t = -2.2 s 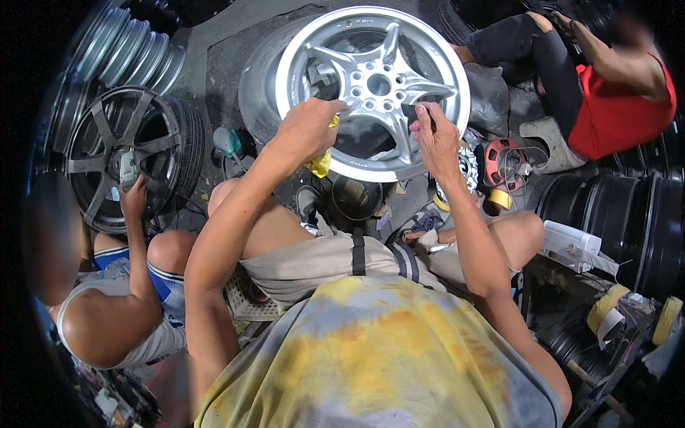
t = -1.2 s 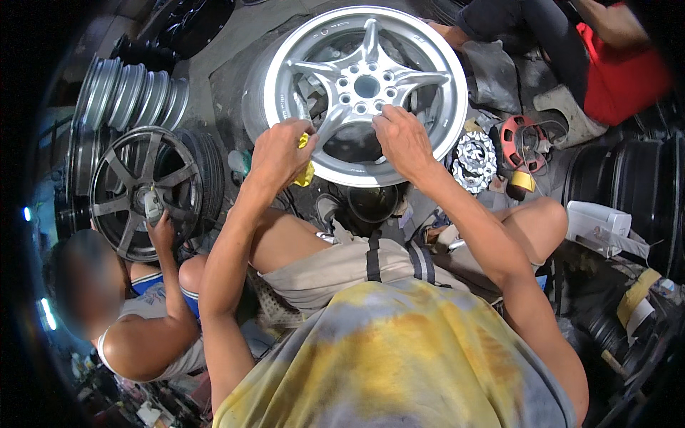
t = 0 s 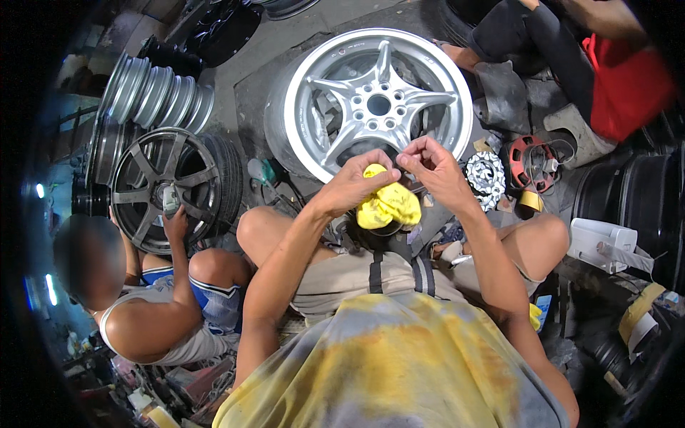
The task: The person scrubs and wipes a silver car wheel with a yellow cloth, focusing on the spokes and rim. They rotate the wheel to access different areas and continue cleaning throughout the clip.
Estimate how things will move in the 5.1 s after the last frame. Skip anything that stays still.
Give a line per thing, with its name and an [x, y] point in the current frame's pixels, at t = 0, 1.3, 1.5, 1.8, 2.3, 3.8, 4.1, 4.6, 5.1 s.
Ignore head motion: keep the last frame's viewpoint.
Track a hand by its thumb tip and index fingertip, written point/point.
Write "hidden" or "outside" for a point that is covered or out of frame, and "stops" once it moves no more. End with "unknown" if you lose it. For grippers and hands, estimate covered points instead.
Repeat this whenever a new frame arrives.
yellow cloth: [387, 201] [427, 104] stops
left hand: [398, 172]/[390, 174] [347, 153]/[355, 142] [356, 146]/[363, 135] [352, 149]/[359, 136] [353, 148]/[362, 135] [330, 50]/[332, 45] [335, 47]/[336, 43] [347, 43]/[349, 37] [345, 46]/[348, 38]
right hand: [399, 163]/[403, 161] [432, 87]/[436, 79] [431, 87]/[435, 79] [431, 87]/[435, 79] [432, 87]/[436, 80] [437, 93]/[436, 87] [434, 93]/[434, 87] stops

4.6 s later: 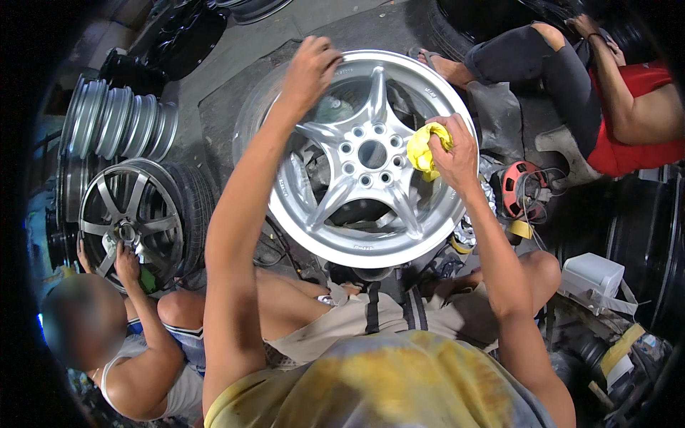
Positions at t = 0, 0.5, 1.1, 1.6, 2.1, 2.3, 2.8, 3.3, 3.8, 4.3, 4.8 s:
silver five-spoke car wheel: [371, 156] [371, 156] [371, 156] [371, 156] [371, 156] [371, 156] [372, 151] [377, 143] stops
yellow cloth: [427, 149] [425, 149] [424, 151] [402, 208] [390, 221] [390, 230] [253, 176] [275, 225] [288, 239] [294, 231] [250, 168]
small dark sandpaper piece: hidden hidden [274, 118] [377, 236] [403, 236] [413, 235] [481, 220] [457, 220] [462, 139] [435, 117] [443, 179]
left hand: [332, 65]/[335, 58] [330, 68]/[334, 59] [268, 124]/[268, 118] [373, 243]/[374, 231] [400, 225]/[403, 215] [398, 239]/[406, 226] [257, 161]/[253, 159] [301, 195]/[292, 192] [313, 217]/[310, 214] [308, 201]/[303, 207] [288, 122]/[276, 131]
right hand: [436, 135]/[435, 126] [433, 135]/[432, 126] [432, 135]/[432, 125] [415, 199]/[406, 183] [406, 252]/[418, 226] [409, 249]/[418, 227] [471, 221]/[471, 209] [462, 216]/[462, 205] [471, 138]/[469, 130] [429, 120]/[431, 105] [433, 178]/[438, 180]

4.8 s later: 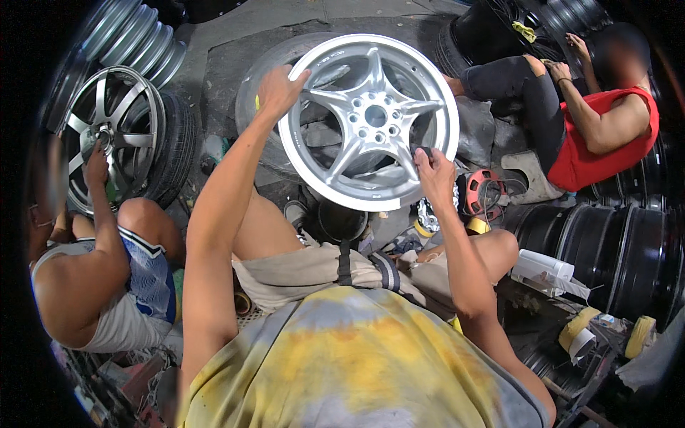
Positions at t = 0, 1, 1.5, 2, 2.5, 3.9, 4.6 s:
yellow cloth: [258, 103] [271, 81] [270, 81] hidden hidden hidden hidden
small dark sandpaper piece: [424, 154] [389, 140] [389, 150] [373, 142] [389, 151] hidden hidden
left hand: [310, 72]/[292, 79] [331, 61]/[303, 65] stops
right hand: [417, 150]/[419, 156] [389, 153]/[391, 141] [391, 162]/[386, 149] [376, 149]/[374, 140] [392, 169]/[385, 152] [354, 160]/[348, 148] [339, 179]/[337, 172]

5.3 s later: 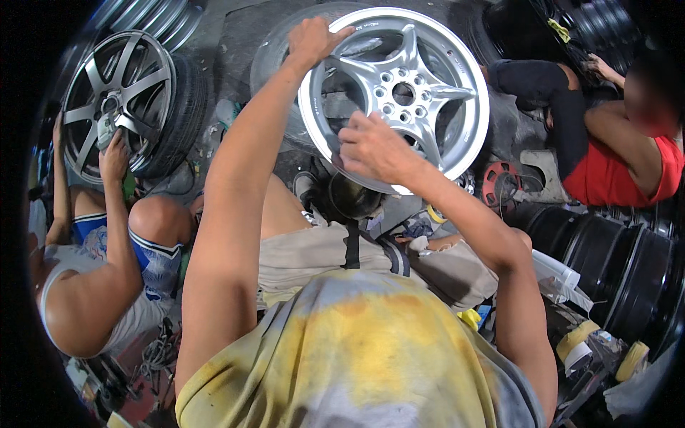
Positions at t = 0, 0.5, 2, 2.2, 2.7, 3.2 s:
small dark sandpaper piece: hidden hidden hidden [433, 145] [421, 112] [419, 125]
right hand: [349, 162]/[351, 157] [358, 138]/[367, 134] [384, 163]/[380, 161] [431, 157]/[434, 144] [418, 142]/[418, 126] [419, 141]/[417, 128]

